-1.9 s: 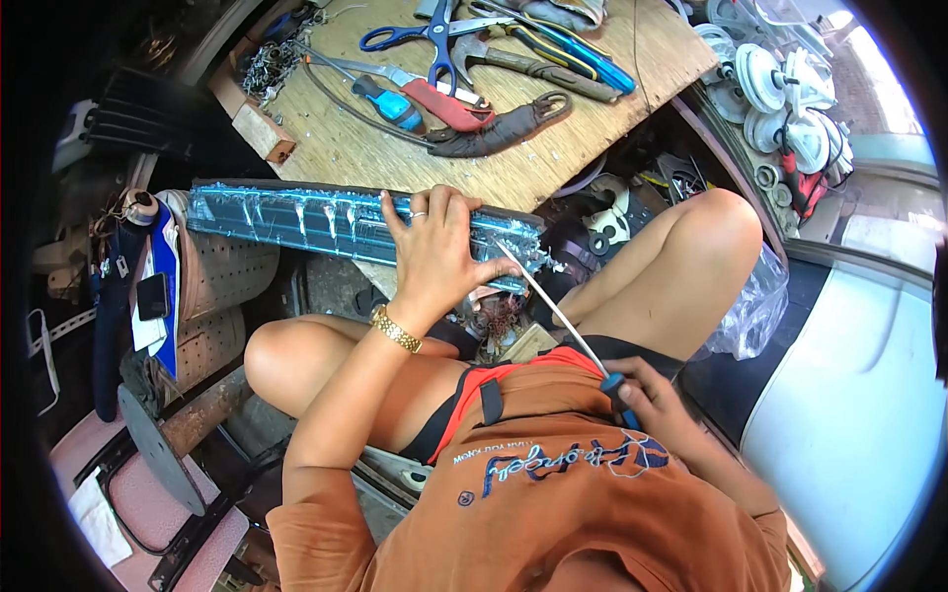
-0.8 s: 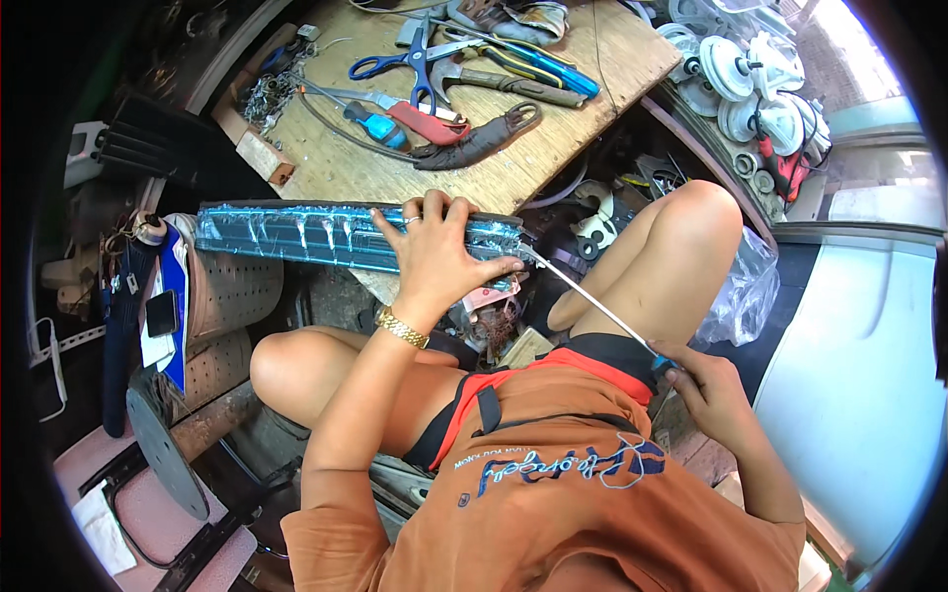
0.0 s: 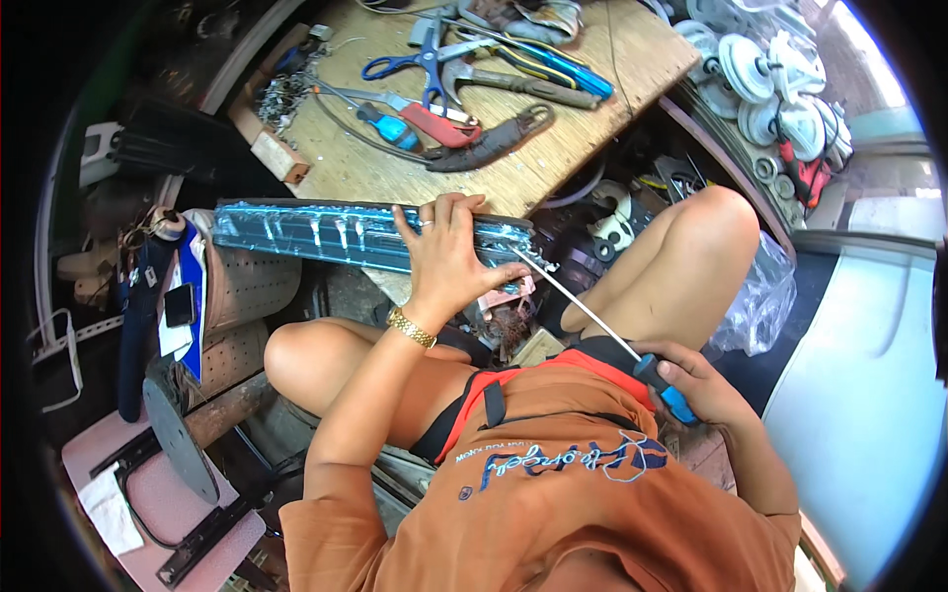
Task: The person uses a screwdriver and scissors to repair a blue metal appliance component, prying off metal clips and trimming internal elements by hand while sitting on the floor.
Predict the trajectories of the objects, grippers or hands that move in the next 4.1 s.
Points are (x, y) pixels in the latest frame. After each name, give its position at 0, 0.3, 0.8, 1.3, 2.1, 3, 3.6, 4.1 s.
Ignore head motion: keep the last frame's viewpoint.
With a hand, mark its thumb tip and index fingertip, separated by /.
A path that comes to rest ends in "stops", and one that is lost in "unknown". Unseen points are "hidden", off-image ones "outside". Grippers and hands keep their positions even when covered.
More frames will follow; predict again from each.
long blue metal panel: (370, 238) (359, 234) (391, 214) (381, 222) (381, 211) (392, 197) (412, 191) (414, 192)
long screwdriver with blue and black handle: (607, 330) (646, 184) (489, 36) (453, 76) stops
red utility knife: (432, 123) (432, 123) (432, 123) (411, 106) hidden hidden hidden hidden
left hand: (519, 270)/(471, 206) (456, 293)/(425, 221) (541, 237)/(518, 181) (293, 203)/(275, 190) (325, 178)/(321, 182) (325, 175)/(325, 172) (330, 171)/(328, 166) (325, 175)/(319, 170)
right hand: (658, 370)/(637, 344) (675, 278)/(670, 229) (495, 62)/(478, 34) (424, 115)/(413, 97) (356, 195)/(359, 179) (371, 198)/(381, 187) (450, 172)/(458, 164) (463, 153)/(469, 137)

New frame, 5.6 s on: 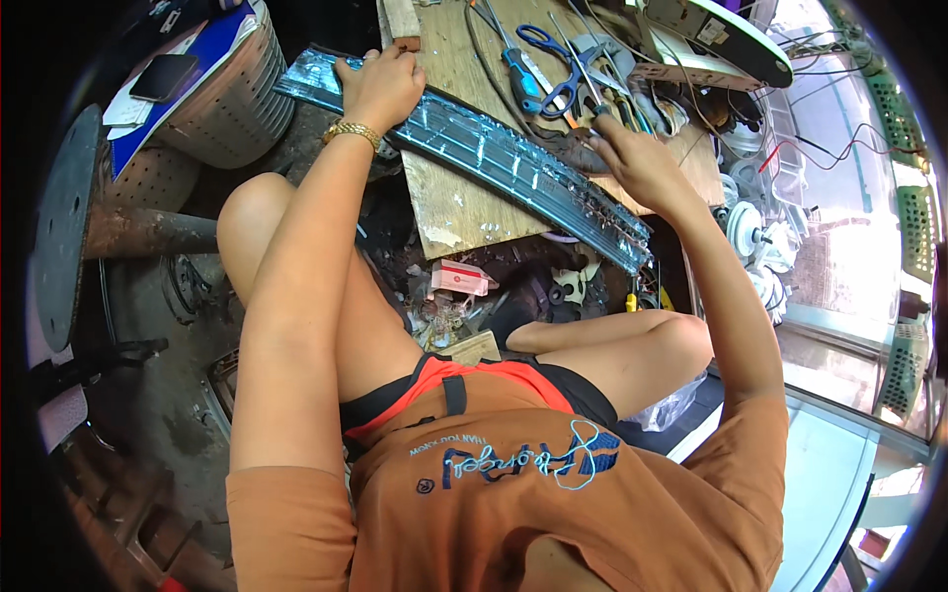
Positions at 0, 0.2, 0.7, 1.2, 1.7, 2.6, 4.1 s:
long blue metal panel: (474, 149) (457, 144) (456, 143) (462, 142) (474, 147) (469, 150) (469, 169)
red utility knife: hidden hidden (531, 116) (564, 140) (595, 165) (617, 204) (602, 61)
left hand: (415, 71)/(406, 68) (414, 69)/(403, 68) (417, 67)/(411, 70) (412, 63)/(415, 69) (420, 67)/(414, 70) (411, 69)/(404, 71) (406, 85)/(393, 87)
right hand: (589, 145)/(591, 133) (489, 117)/(504, 111) (440, 113)/(454, 108) (458, 127)/(468, 122) (519, 152)/(524, 148) (557, 189)/(563, 185) (580, 113)/(591, 96)

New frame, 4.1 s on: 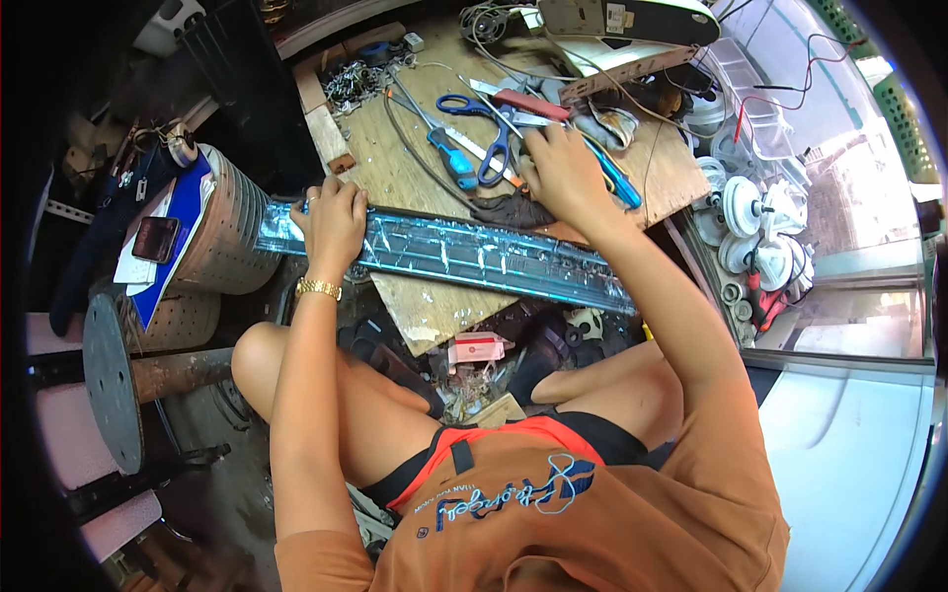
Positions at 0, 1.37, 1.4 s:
long screwdriver with blue and black handle: (530, 149) (606, 336) (605, 335)
left hand: (362, 194)/(354, 197) (518, 285)/(487, 236) (517, 285)/(486, 237)
right hand: (525, 166)/(529, 145) (671, 379)/(659, 353) (671, 377)/(659, 351)

